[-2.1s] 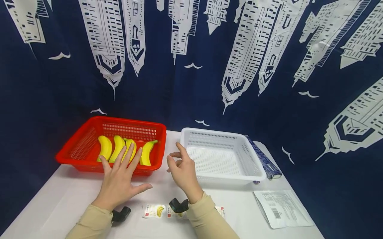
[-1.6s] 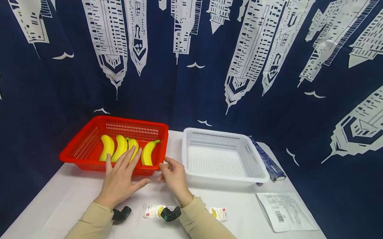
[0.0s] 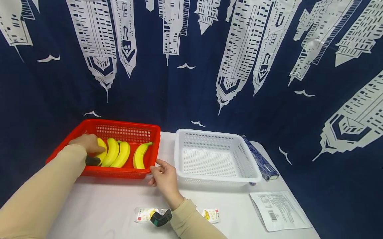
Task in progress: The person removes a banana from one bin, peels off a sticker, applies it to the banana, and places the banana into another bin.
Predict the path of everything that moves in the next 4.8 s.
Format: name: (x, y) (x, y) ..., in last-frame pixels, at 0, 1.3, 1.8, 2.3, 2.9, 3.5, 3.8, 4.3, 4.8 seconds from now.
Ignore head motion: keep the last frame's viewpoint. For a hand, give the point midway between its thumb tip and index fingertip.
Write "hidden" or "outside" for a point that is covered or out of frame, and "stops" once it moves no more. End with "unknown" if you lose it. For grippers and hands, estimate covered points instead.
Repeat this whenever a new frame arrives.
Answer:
yellow banana: (102, 150) (100, 145) (104, 136) (149, 165) (163, 210) (161, 226) (160, 227) (160, 229) (161, 230)
left hand: (103, 151) (100, 153) (106, 144) (146, 173) (159, 212) (156, 227) (156, 229) (157, 231) (157, 232)
right hand: (157, 163) (157, 163) (158, 164) (172, 171) (190, 199) (187, 214) (186, 214) (187, 207) (190, 208)

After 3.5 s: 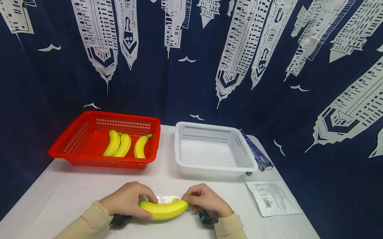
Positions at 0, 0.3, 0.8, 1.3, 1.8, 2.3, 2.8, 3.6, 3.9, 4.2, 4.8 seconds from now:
white strip of banana stickers: (175, 200) (175, 200) (178, 200) (179, 200) (179, 200) (178, 198) (178, 196) (178, 190) (175, 191) (174, 191) (171, 193)
banana label sticker: (158, 200) (158, 200) (156, 200) (157, 199) (151, 199) (152, 197) (156, 190) (161, 184) (160, 179) (162, 183) (162, 186)
left hand: (159, 212) (159, 214) (160, 216) (160, 216) (158, 190) (153, 193) (159, 185) (161, 182) (164, 184) (167, 190) (166, 192)
right hand: (188, 201) (187, 201) (188, 195) (190, 196) (191, 195) (182, 190) (175, 187) (176, 185) (174, 186) (172, 187) (168, 190)

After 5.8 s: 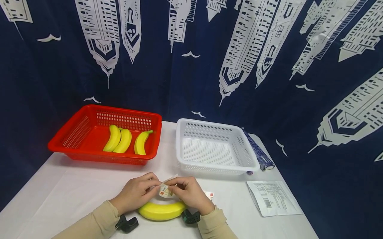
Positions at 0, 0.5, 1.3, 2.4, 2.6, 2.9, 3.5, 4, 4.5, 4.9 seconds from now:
white strip of banana stickers: (171, 192) (173, 192) (175, 189) (175, 191) (175, 191) (175, 191) (178, 190) (181, 190) (189, 186) (190, 186)
right hand: (170, 187) (172, 186) (176, 183) (174, 185) (174, 184) (175, 184) (178, 184) (182, 183) (187, 181) (190, 181)

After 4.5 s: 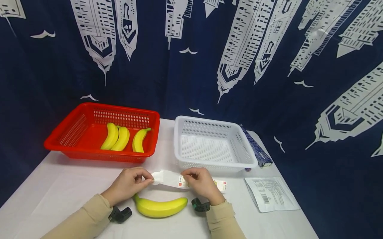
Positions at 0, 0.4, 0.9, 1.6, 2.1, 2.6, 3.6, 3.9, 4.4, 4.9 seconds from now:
white strip of banana stickers: (187, 183) (188, 183) (190, 183) (195, 183) (191, 183) (191, 183) (196, 183) stops
banana label sticker: (157, 177) (157, 180) (158, 182) (148, 176) (147, 178) (148, 179) (159, 181) (164, 187) (165, 192) (170, 185)
left hand: (156, 183) (156, 184) (157, 186) (151, 180) (152, 182) (153, 184) (160, 189) (163, 195) stops
right hand: (186, 178) (188, 178) (190, 179) (193, 179) (186, 178) (184, 184) (177, 178) (171, 184) (174, 191) (180, 184)

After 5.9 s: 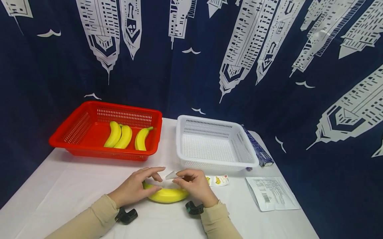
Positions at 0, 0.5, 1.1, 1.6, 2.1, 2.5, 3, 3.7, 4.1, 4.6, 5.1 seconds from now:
banana label sticker: (172, 175) (169, 181) (165, 181) (165, 183) (164, 185) (164, 188) (164, 192) stops
left hand: (167, 180) (169, 185) (164, 185) (165, 181) (165, 184) (165, 186) (166, 193) stops
right hand: (179, 180) (174, 184) (174, 183) (175, 178) (174, 183) (175, 185) (176, 192) stops

